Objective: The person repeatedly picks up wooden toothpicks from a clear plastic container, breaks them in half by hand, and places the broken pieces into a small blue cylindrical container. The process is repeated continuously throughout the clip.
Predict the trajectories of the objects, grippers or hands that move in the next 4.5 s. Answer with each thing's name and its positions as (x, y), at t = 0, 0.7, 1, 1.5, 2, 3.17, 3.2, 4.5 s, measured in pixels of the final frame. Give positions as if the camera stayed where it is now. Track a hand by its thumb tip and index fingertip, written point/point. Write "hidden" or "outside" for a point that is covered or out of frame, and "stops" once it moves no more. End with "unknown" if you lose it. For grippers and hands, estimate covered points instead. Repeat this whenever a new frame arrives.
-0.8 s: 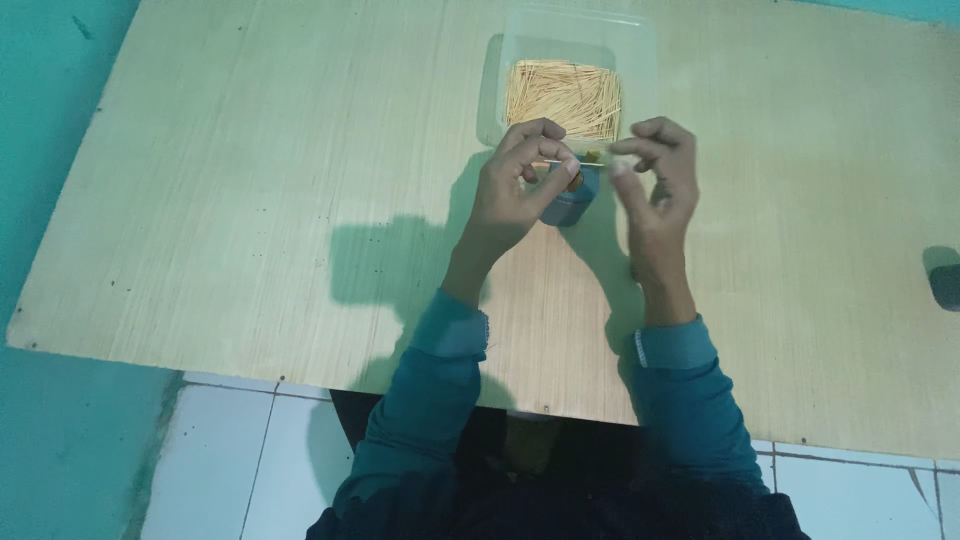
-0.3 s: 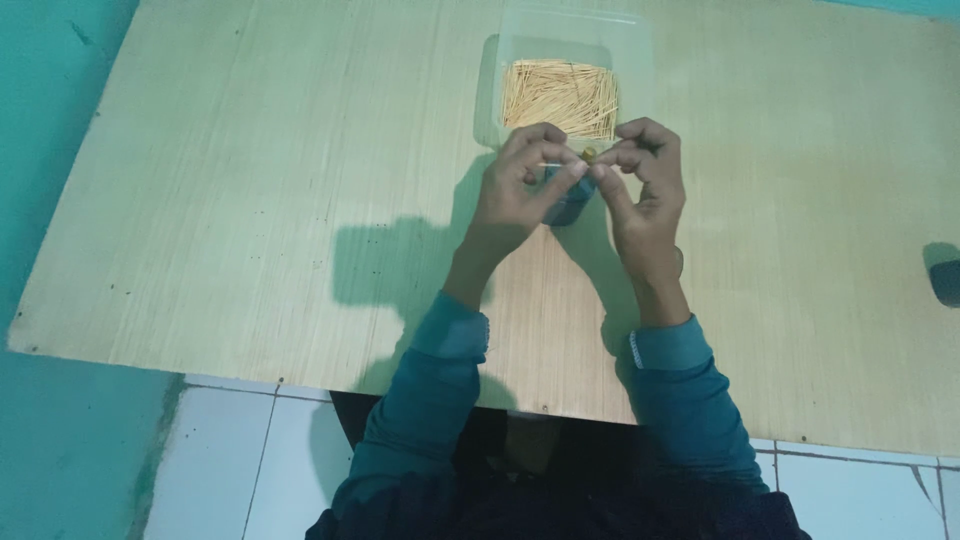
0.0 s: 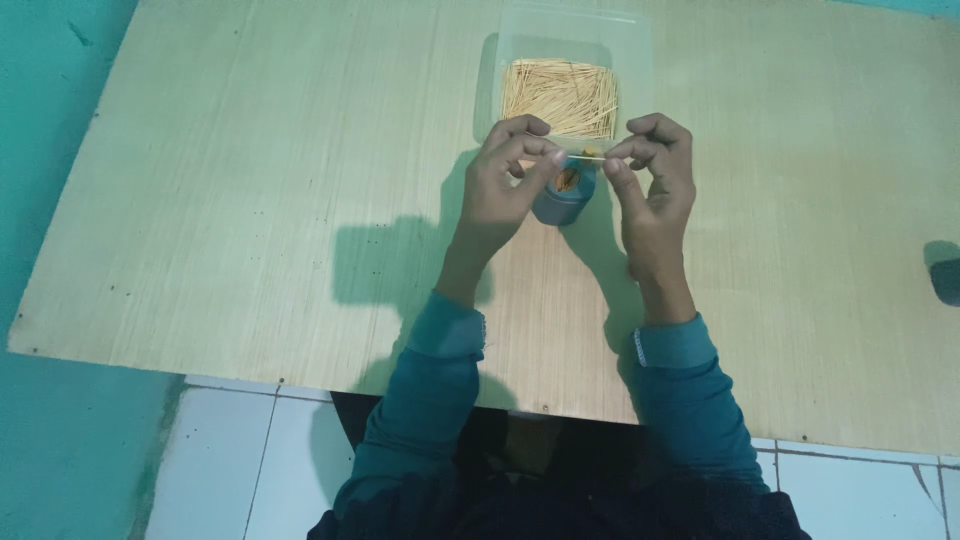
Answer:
wooden toothpick: (594, 159) (582, 165) (581, 163) (583, 163) (597, 163) (606, 167) (606, 167) (580, 174)
left hand: (558, 158)/(558, 160) (571, 165)/(576, 162) (576, 164)/(576, 156) (571, 164)/(574, 162) (566, 162)/(566, 158) (580, 175)/(576, 151) (583, 175)/(579, 147) (584, 175)/(586, 170)

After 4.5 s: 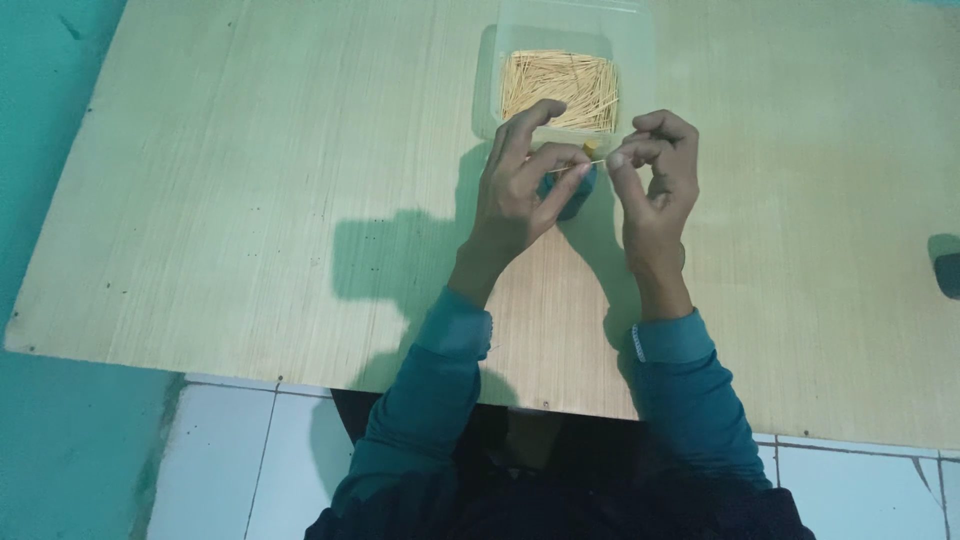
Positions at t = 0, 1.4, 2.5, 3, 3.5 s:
left hand: (583, 167)/(585, 162) (568, 207)/(555, 143) (569, 207)/(558, 149) (576, 208)/(558, 144) (579, 206)/(562, 148)
right hand: (616, 154)/(616, 160) (583, 163)/(590, 157) (589, 161)/(578, 170) (604, 159)/(586, 161) (599, 160)/(576, 187)

